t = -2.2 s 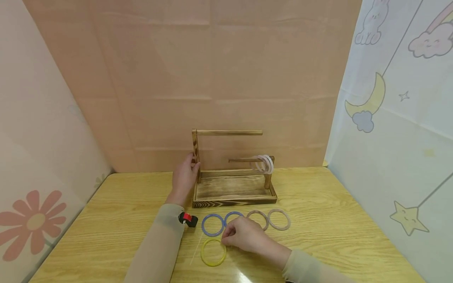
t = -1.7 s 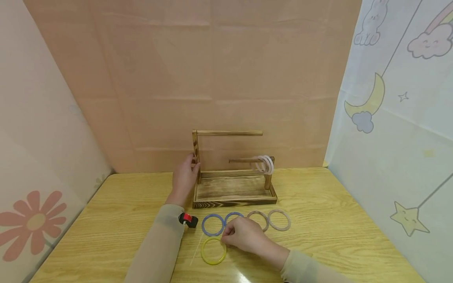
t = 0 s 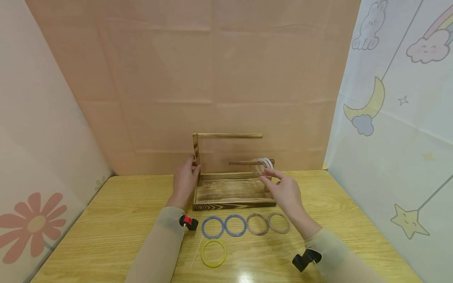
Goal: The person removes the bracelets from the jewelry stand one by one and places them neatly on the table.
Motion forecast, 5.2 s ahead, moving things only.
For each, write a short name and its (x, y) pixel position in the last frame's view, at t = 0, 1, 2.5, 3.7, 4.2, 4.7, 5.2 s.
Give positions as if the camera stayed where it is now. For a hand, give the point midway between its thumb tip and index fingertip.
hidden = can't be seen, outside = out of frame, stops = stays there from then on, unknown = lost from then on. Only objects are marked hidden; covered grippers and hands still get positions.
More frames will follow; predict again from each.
translucent mauve bangle: (258, 167) (258, 167) (257, 168) (248, 167) (242, 168) (238, 168) (237, 167)
right hand: (266, 176) (270, 171) (264, 173) (257, 171) (252, 171) (248, 170) (247, 170)

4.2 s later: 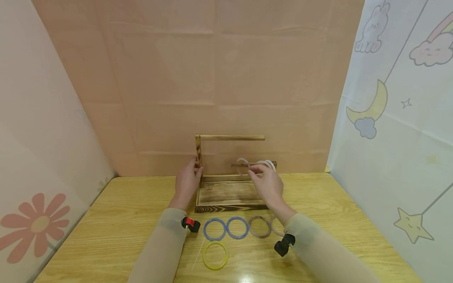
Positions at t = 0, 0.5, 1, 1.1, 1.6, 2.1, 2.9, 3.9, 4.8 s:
translucent mauve bangle: (243, 167) (239, 167) (238, 166) (237, 166) (237, 172) (237, 182) (244, 209) (246, 241) (245, 252)
right hand: (252, 171) (248, 170) (248, 170) (247, 170) (247, 173) (250, 182) (257, 207) (258, 238) (257, 251)

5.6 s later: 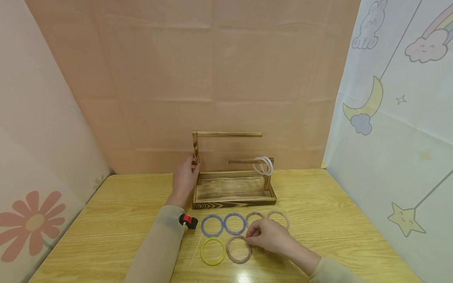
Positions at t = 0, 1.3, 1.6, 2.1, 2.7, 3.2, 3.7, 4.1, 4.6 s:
pale pink bangle: (261, 166) (261, 166) (261, 166) (261, 166) (261, 166) (263, 165) (261, 165) (260, 165) (250, 162)
right hand: (251, 246) (255, 206) (263, 185) (269, 168) (268, 164) (265, 165) (266, 167) (265, 167) (256, 164)

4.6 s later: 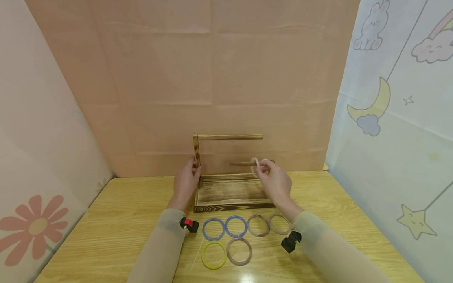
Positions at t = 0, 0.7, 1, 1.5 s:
pale pink bangle: (256, 167) (242, 163) (239, 166) (243, 171)
right hand: (261, 168) (247, 165) (246, 167) (250, 172)

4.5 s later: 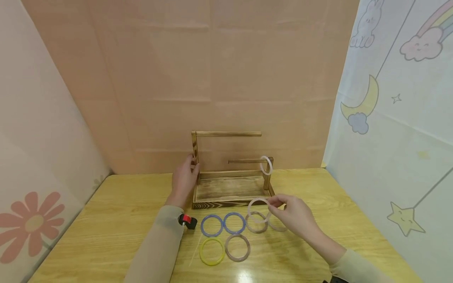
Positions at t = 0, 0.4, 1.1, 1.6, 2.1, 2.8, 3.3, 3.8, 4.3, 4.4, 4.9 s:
pale pink bangle: (259, 211) (261, 220) (265, 236) (265, 241) (264, 245) stops
right hand: (272, 208) (274, 219) (276, 234) (275, 238) (274, 242) (273, 242) (275, 220) (278, 194) (280, 178) (280, 176) (278, 170)

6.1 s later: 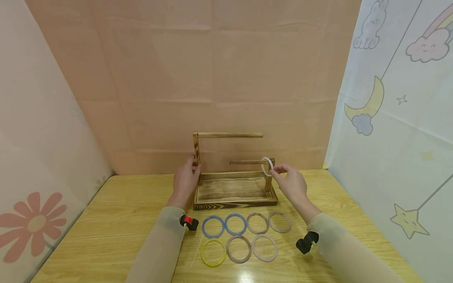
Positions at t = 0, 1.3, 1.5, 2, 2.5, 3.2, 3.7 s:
white bangle: (268, 167) (263, 165) (261, 165) (254, 165) (246, 162) (238, 162) (234, 163)
right hand: (277, 172) (273, 168) (272, 168) (265, 168) (256, 165) (248, 165) (244, 165)

